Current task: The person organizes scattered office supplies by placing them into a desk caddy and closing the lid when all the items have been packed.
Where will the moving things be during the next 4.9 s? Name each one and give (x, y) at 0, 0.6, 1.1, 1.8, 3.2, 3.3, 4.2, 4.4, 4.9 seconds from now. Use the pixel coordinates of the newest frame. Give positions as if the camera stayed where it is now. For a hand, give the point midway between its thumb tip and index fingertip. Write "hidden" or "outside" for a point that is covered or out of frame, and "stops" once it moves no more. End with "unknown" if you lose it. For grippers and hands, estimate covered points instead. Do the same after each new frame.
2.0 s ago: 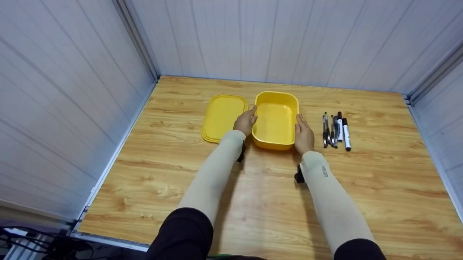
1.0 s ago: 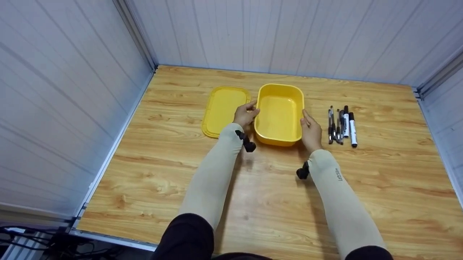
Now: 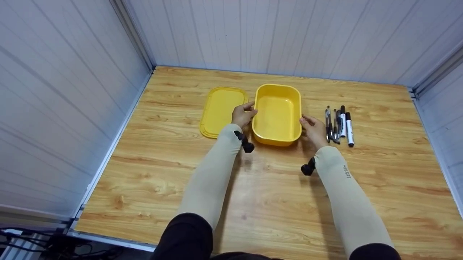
clear pen with black grip: (328, 124) (328, 124) (328, 124) (326, 124) (326, 122) (326, 121) (326, 114) stops
right hand: (300, 114) (320, 122) (324, 126) (323, 127) (321, 124) (322, 123) (322, 114) stops

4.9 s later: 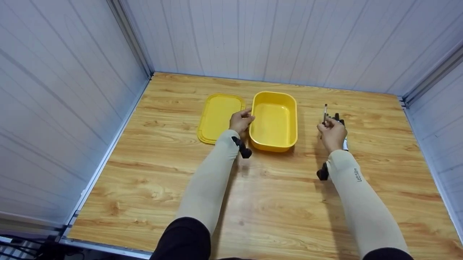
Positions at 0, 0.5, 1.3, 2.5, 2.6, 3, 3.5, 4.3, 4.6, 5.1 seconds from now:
clear pen with black grip: (324, 121) (324, 119) (322, 117) (314, 117) (313, 117) (310, 116) (304, 117) (297, 119) (294, 119) (287, 119)
right hand: (319, 120) (320, 117) (318, 115) (312, 116) (312, 115) (308, 115) (302, 115) (293, 118) (291, 119) (284, 118)

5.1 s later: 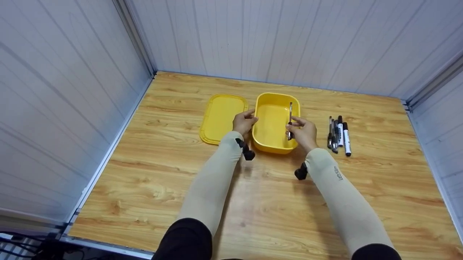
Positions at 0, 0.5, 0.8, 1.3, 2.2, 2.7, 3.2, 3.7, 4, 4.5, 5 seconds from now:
clear pen with black grip: (290, 121) (287, 120) (279, 118) (275, 122) (267, 123) (262, 123) (261, 125) stops
right hand: (287, 120) (283, 121) (277, 121) (272, 120) (264, 122) (258, 123) (257, 125) stops

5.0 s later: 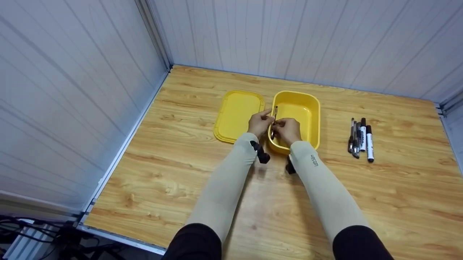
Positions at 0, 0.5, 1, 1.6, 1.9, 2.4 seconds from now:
right hand: (271, 124) (271, 123) (272, 121) (278, 110) (288, 105) (306, 103)

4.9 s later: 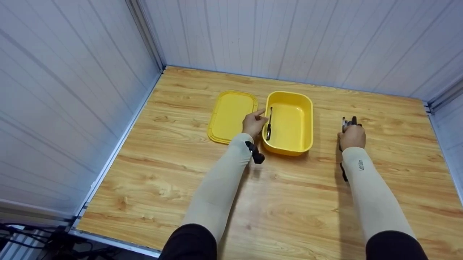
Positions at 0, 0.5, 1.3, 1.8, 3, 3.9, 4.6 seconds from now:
clear pen with black grip: (342, 133) (342, 132) (341, 128) (336, 123) (325, 118) (315, 120) (312, 121)
right hand: (338, 132) (338, 132) (336, 122) (332, 116) (323, 110) (313, 112) (310, 115)

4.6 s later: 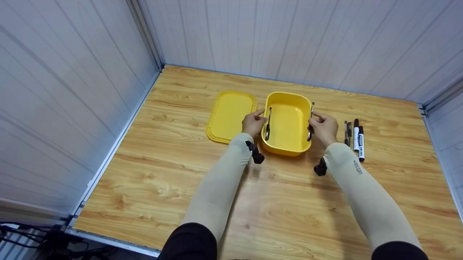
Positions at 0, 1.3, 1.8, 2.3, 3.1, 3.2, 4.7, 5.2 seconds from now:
clear pen with black grip: (311, 121) (295, 119) (290, 118) (285, 119) (276, 122) (276, 122) (272, 124) (271, 124)
right hand: (309, 115) (293, 113) (288, 111) (282, 113) (274, 119) (273, 120) (270, 125) (270, 126)

